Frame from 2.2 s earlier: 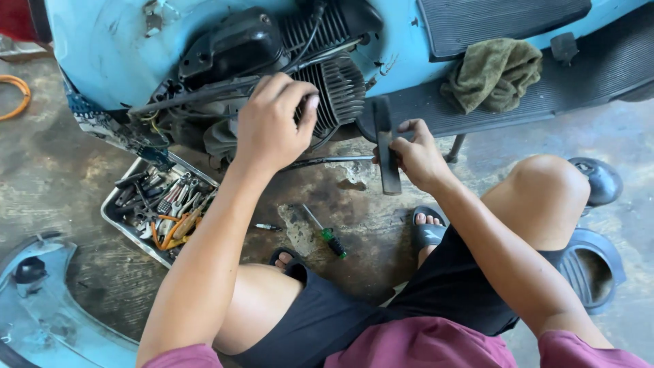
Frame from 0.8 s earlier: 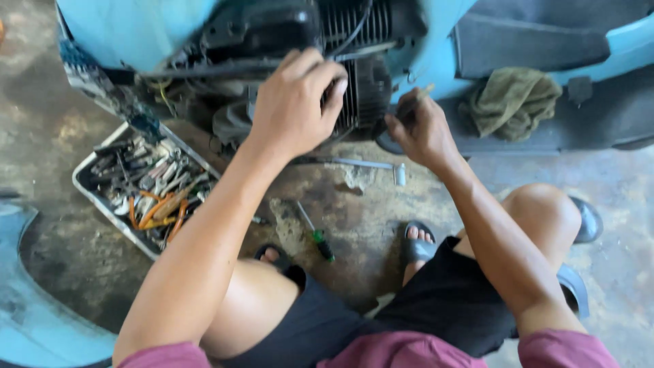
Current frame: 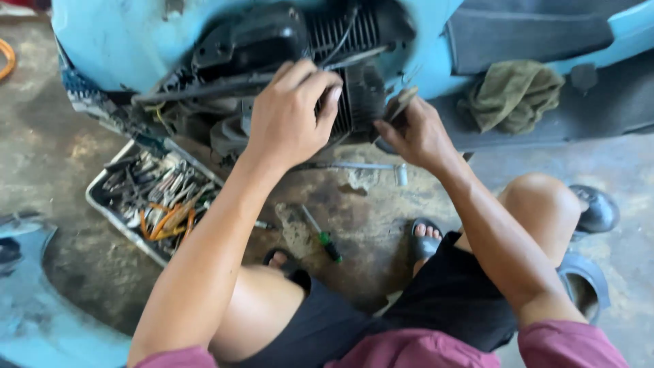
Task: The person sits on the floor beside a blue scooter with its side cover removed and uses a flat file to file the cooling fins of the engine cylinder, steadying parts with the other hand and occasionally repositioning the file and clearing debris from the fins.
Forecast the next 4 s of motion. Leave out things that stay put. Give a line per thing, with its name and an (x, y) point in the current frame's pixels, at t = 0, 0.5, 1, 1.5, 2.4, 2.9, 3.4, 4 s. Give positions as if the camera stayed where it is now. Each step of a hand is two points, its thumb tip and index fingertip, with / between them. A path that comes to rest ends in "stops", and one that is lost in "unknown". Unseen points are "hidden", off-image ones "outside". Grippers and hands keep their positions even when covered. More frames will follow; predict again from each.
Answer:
flat dark file: (394, 110) (475, 94) (402, 109) (388, 106) (376, 105) (395, 87) (438, 107) (408, 135)
left hand: (333, 91)/(336, 88) (313, 95)/(317, 93) (323, 99)/(325, 97) (320, 100)/(323, 98) (312, 88)/(314, 86) (305, 93)/(307, 88) (322, 126)/(316, 120) (346, 145)/(333, 138)
right hand: (379, 124)/(392, 116) (458, 93)/(469, 93) (387, 119)/(398, 108) (375, 116)/(384, 103) (361, 115)/(370, 91) (379, 97)/(397, 87) (449, 96)/(446, 96) (431, 123)/(420, 139)

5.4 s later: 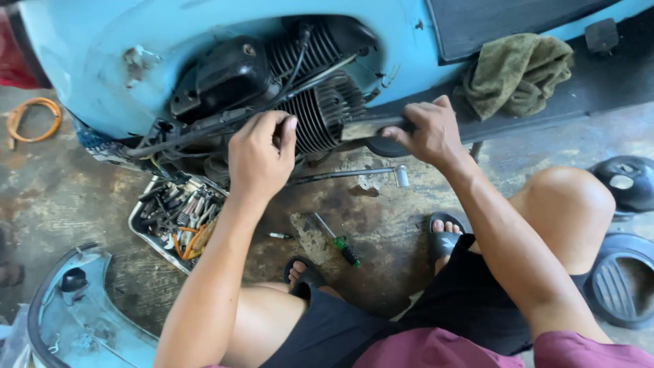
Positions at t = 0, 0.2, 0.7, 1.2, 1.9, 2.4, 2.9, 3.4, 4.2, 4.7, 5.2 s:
flat dark file: (396, 125) (381, 128) (402, 120) (379, 131) (394, 126) (410, 121) (396, 131) (408, 128) (396, 128) (409, 127) (370, 168)
left hand: (292, 119)/(291, 119) (293, 115)/(294, 113) (272, 109)/(276, 107) (270, 106)/(275, 105) (274, 108)/(276, 110) (273, 107)/(278, 110) (287, 104)/(289, 107) (278, 101)/(280, 104) (294, 101)/(296, 106) (284, 97)/(288, 103) (287, 103)/(289, 109)
right hand: (381, 137)/(408, 127) (364, 144)/(393, 132) (383, 132)/(411, 123) (360, 145)/(389, 135) (372, 139)/(401, 129) (392, 132)/(418, 120) (374, 141)/(405, 130) (387, 138)/(418, 132) (378, 141)/(403, 130) (406, 130)/(407, 136) (380, 176)/(380, 158)

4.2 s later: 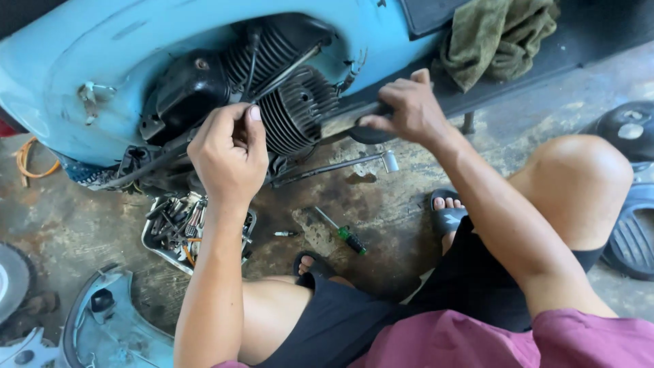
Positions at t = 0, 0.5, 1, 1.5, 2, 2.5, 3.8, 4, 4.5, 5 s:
flat dark file: (376, 109) (392, 104) (356, 154) (352, 156) (352, 154) (352, 155) (350, 157) (355, 154) (346, 158) (347, 156)
left hand: (249, 106)/(254, 109) (239, 104)/(246, 108) (244, 108)/(249, 114) (245, 109)/(250, 114) (242, 114)/(242, 117) (249, 111)/(250, 115) stops
right hand: (359, 126)/(384, 110) (388, 109)/(392, 114) (367, 161)/(364, 143) (343, 166)/(346, 157) (350, 165)/(351, 154) (349, 167)/(352, 160) (347, 166)/(348, 156) (351, 165)/(353, 155) (342, 168)/(345, 159) (345, 166)/(348, 158)

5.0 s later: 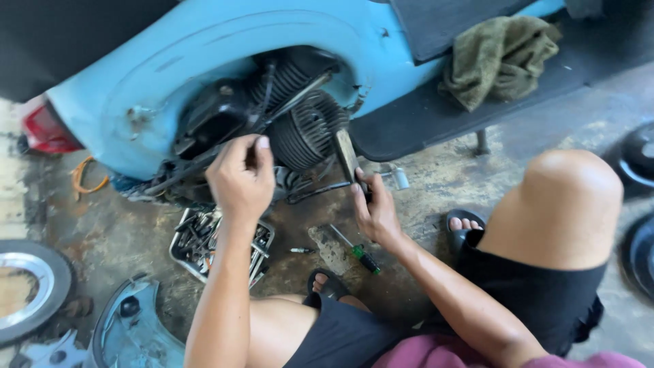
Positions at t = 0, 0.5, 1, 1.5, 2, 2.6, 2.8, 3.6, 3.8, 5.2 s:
flat dark file: (357, 178) (369, 175) (369, 177) (361, 182) (360, 180) (344, 175) (385, 151) (347, 153) (364, 148) (365, 152)
left hand: (262, 138)/(264, 142) (258, 142)/(258, 144) (260, 141)/(262, 145) (267, 144)/(268, 148) (267, 144)/(269, 148) (263, 144)/(266, 148) (257, 144)/(262, 147) (248, 142)/(255, 144) (246, 142)/(250, 144) (264, 144)/(266, 146)
right hand: (354, 188)/(357, 180) (368, 182)/(369, 171) (368, 183)/(370, 173) (358, 194)/(364, 184) (359, 191)/(362, 182) (337, 190)/(340, 176) (380, 162)/(382, 150) (348, 172)/(350, 166) (361, 164)/(363, 157) (362, 163)/(361, 151)

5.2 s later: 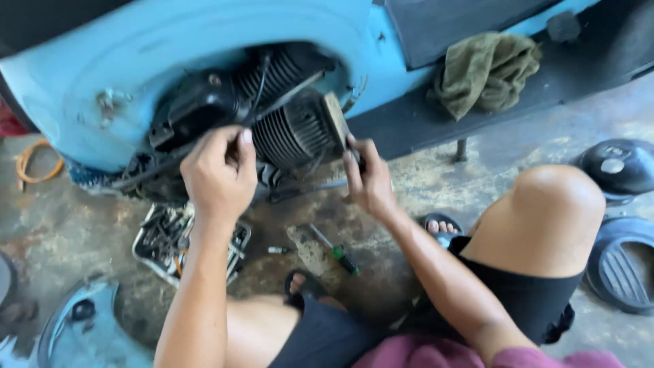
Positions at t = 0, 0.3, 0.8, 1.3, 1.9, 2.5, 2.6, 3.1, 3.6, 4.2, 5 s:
flat dark file: (349, 145) (354, 150) (350, 146) (356, 142) (349, 151) (345, 166) (349, 158) (349, 162) (340, 167) (345, 169) (339, 169)
left hand: (245, 133)/(247, 135) (250, 134)/(254, 136) (256, 135)/(258, 139) (255, 136)/(256, 140) (257, 138)/(258, 140) (258, 137)/(261, 140) (259, 136)/(261, 140) (259, 139)/(260, 141) (264, 141)/(265, 143) (262, 137)/(265, 139) (259, 137)/(262, 139)
right hand: (347, 156)/(346, 144) (357, 155)/(353, 150) (347, 158)/(350, 145) (355, 154)/(358, 143) (344, 160)/(347, 149) (346, 171)/(346, 164) (353, 167)/(352, 157) (354, 163)/(351, 155) (346, 167)/(341, 159) (344, 170)/(346, 161) (354, 169)/(351, 161)

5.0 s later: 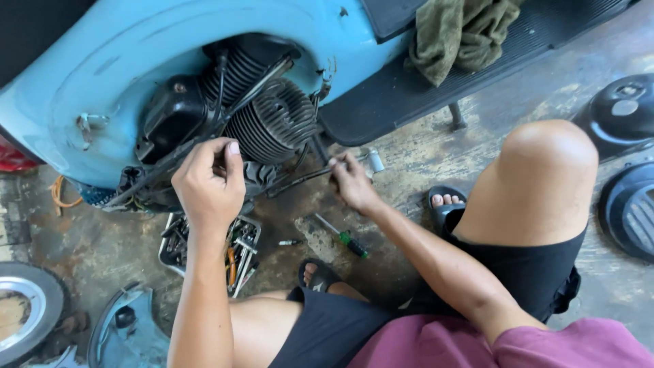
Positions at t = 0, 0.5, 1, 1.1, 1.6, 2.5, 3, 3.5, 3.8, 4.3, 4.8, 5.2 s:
flat dark file: (329, 164) (339, 164) (339, 154) (340, 149) (336, 139) (304, 103) (310, 95) (324, 96) (337, 81) (313, 107) (324, 97) (328, 103)
left hand: (230, 144)/(234, 145) (230, 145)/(232, 147) (234, 146)/(236, 147) (235, 148)/(237, 147) (246, 134)/(239, 126) (235, 140)/(240, 124) (233, 141)/(239, 123) (233, 140)/(238, 123) (226, 144)/(232, 122) (234, 140)/(241, 122) stops
right hand: (343, 162)/(341, 154) (339, 163)/(337, 154) (342, 152)/(339, 146) (342, 146)/(339, 135) (333, 147)/(332, 124) (317, 107)/(309, 101) (324, 100)/(311, 93) (338, 106)/(319, 91) (339, 90)/(316, 78) (313, 111)/(314, 107) (329, 108)/(330, 103) (333, 112)/(332, 107)

